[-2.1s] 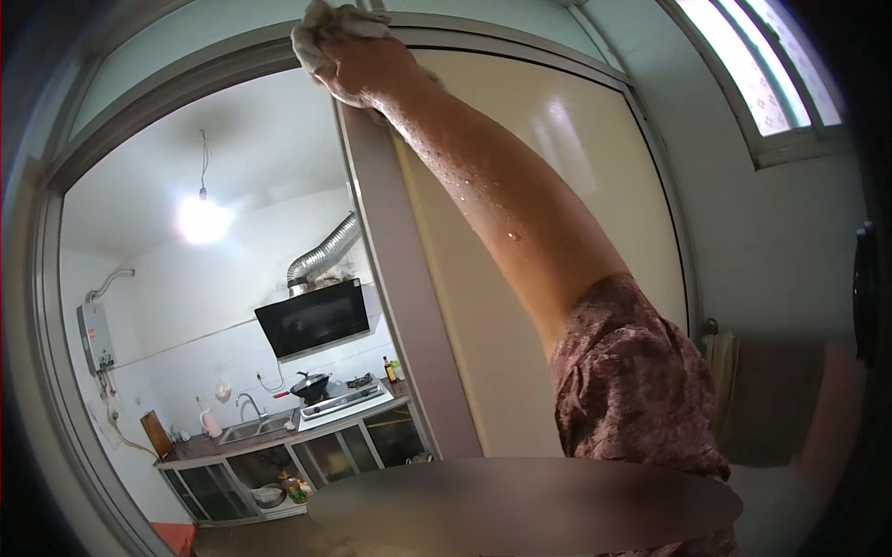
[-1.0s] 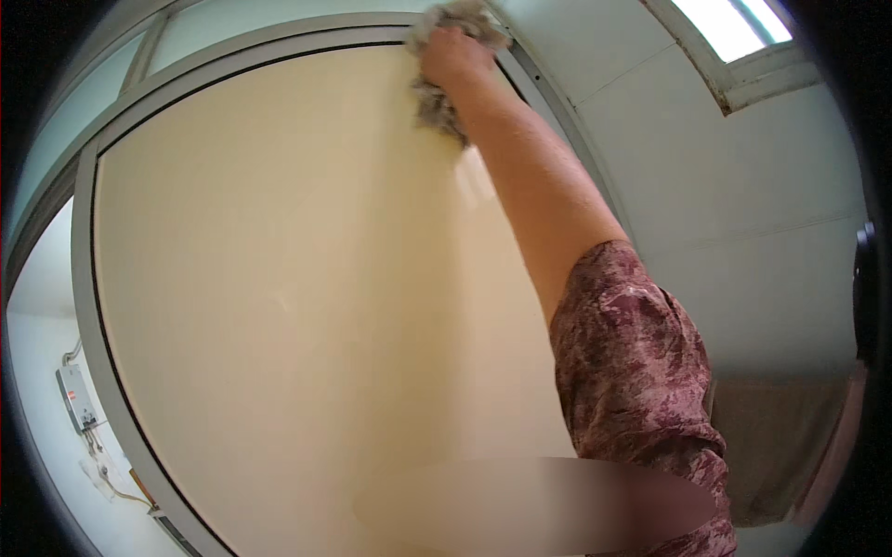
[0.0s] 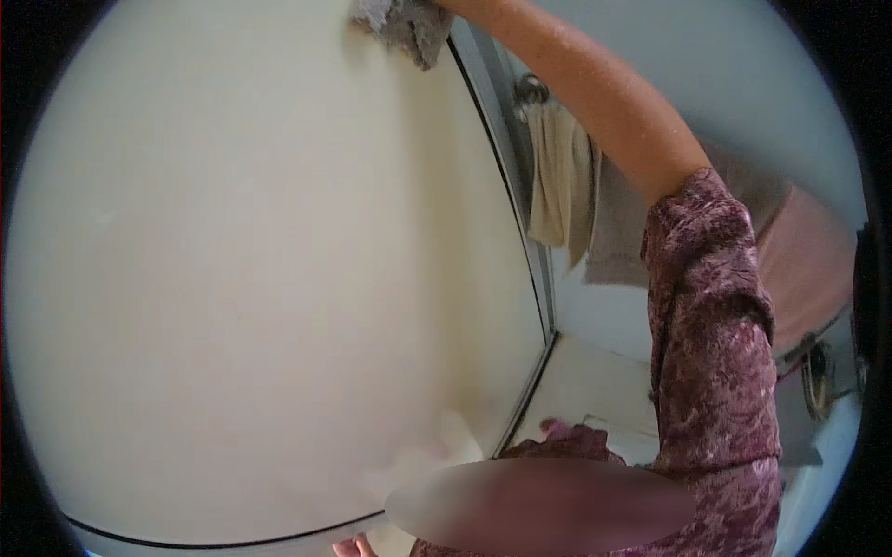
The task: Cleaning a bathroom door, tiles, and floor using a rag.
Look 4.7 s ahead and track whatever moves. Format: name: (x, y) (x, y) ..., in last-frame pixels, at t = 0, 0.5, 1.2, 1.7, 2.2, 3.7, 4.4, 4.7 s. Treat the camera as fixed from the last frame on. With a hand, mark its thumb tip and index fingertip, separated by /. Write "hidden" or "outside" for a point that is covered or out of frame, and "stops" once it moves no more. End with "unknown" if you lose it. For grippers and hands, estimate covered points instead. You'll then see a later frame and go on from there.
grey-white cleaning rag: (404, 25) (409, 113) (515, 305) (440, 60) (464, 186) (528, 341) (502, 258) (407, 283)
cream sliding door with metal frame: (286, 265) (291, 320) (260, 304) (240, 289) (290, 342) (284, 394) (274, 352) (256, 349)
left hand: (357, 536)/(346, 531) (334, 551)/(329, 549) outside (325, 552)/(314, 547) (320, 556)/(312, 550) (312, 522)/(307, 520) (331, 544)/(340, 547) (331, 541)/(331, 534)
right hand: outside (403, 1)/outside (505, 308)/(517, 300) (388, 80)/(420, 59) (456, 203)/(479, 177) (517, 339)/(529, 331) (492, 259)/(502, 253) (383, 321)/(402, 295)

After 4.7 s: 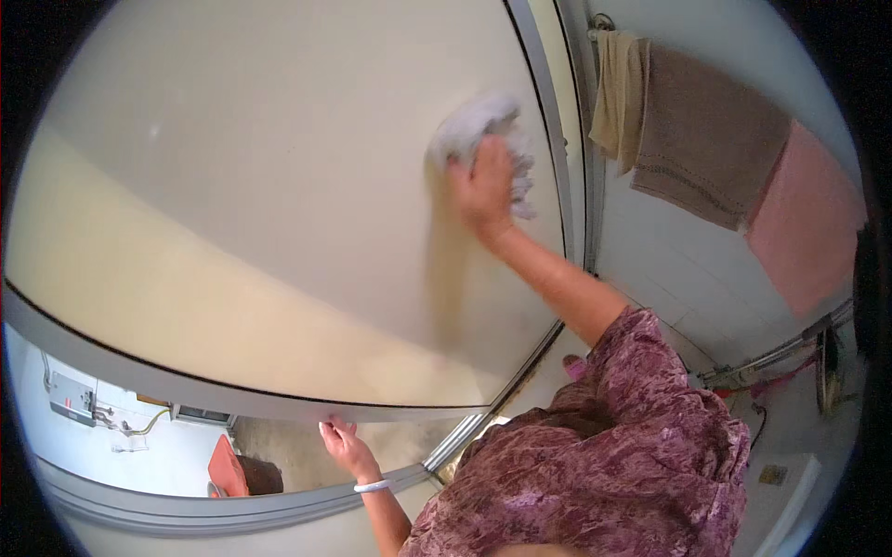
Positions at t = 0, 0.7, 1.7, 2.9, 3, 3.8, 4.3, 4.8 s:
grey-white cleaning rag: (481, 136) (405, 367) (247, 300) (251, 381) (212, 369) hidden hidden hidden
cream sliding door with metal frame: (314, 202) (293, 195) (277, 162) (226, 156) (227, 150) (212, 144) (209, 188) (251, 238)
left hand: (331, 419)/(332, 415) (341, 411)/(343, 395) (355, 404)/(348, 400) (361, 416)/(351, 410) (362, 417)/(351, 411) (365, 419)/(356, 413) (375, 417)/(364, 411) (400, 415)/(360, 399)
right hand: (453, 166)/(474, 148) (397, 350)/(388, 341) (294, 290)/(278, 291) (290, 351)/(267, 369) (243, 328)/(215, 348) unknown

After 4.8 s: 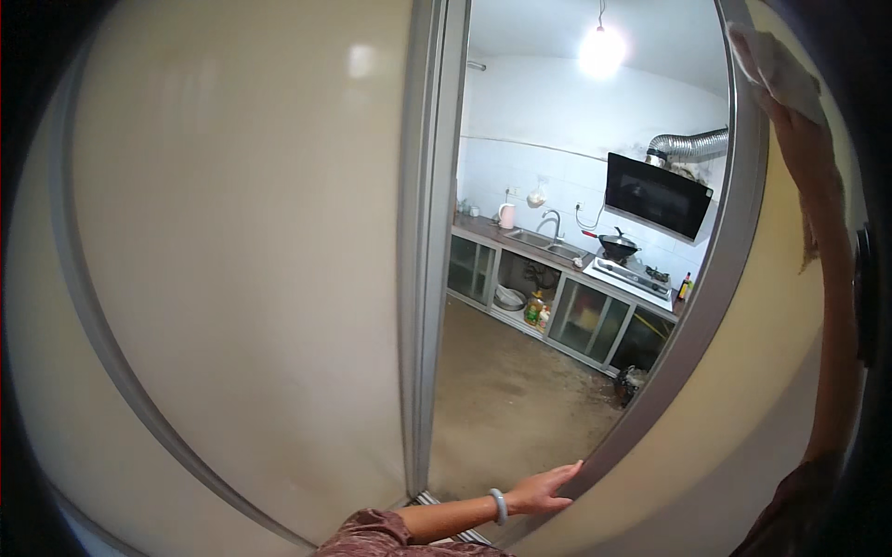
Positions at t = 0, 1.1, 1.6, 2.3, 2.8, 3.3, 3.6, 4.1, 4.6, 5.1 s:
grey-white cleaning rag: (780, 84) (455, 61) outside (453, 73) outside (439, 153) (449, 200) (425, 375) (427, 371) (429, 367)
cream sliding door with metal frame: (767, 348) (599, 462) stops
right hand: (781, 126)/(781, 119) (429, 56)/(445, 49) outside (433, 76)/(439, 62) outside (423, 63)/(445, 50) (418, 182)/(428, 170) (406, 373)/(415, 366) (411, 193)/(406, 203) (407, 373)/(408, 367)

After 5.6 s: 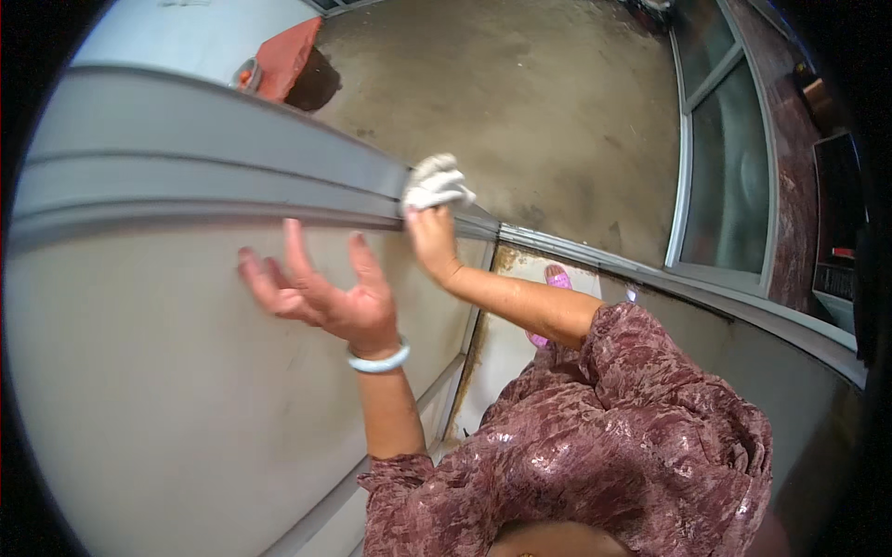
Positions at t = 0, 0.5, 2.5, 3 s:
grey-white cleaning rag: (436, 185) (430, 222) (498, 222) (562, 161)
left hand: (349, 237)/(292, 225) (303, 214)/(181, 227) (295, 187)/(175, 228) (284, 177)/(207, 191)
right hand: (407, 213)/(410, 199) (399, 257)/(392, 229) (516, 207)/(501, 205) (590, 147)/(569, 139)

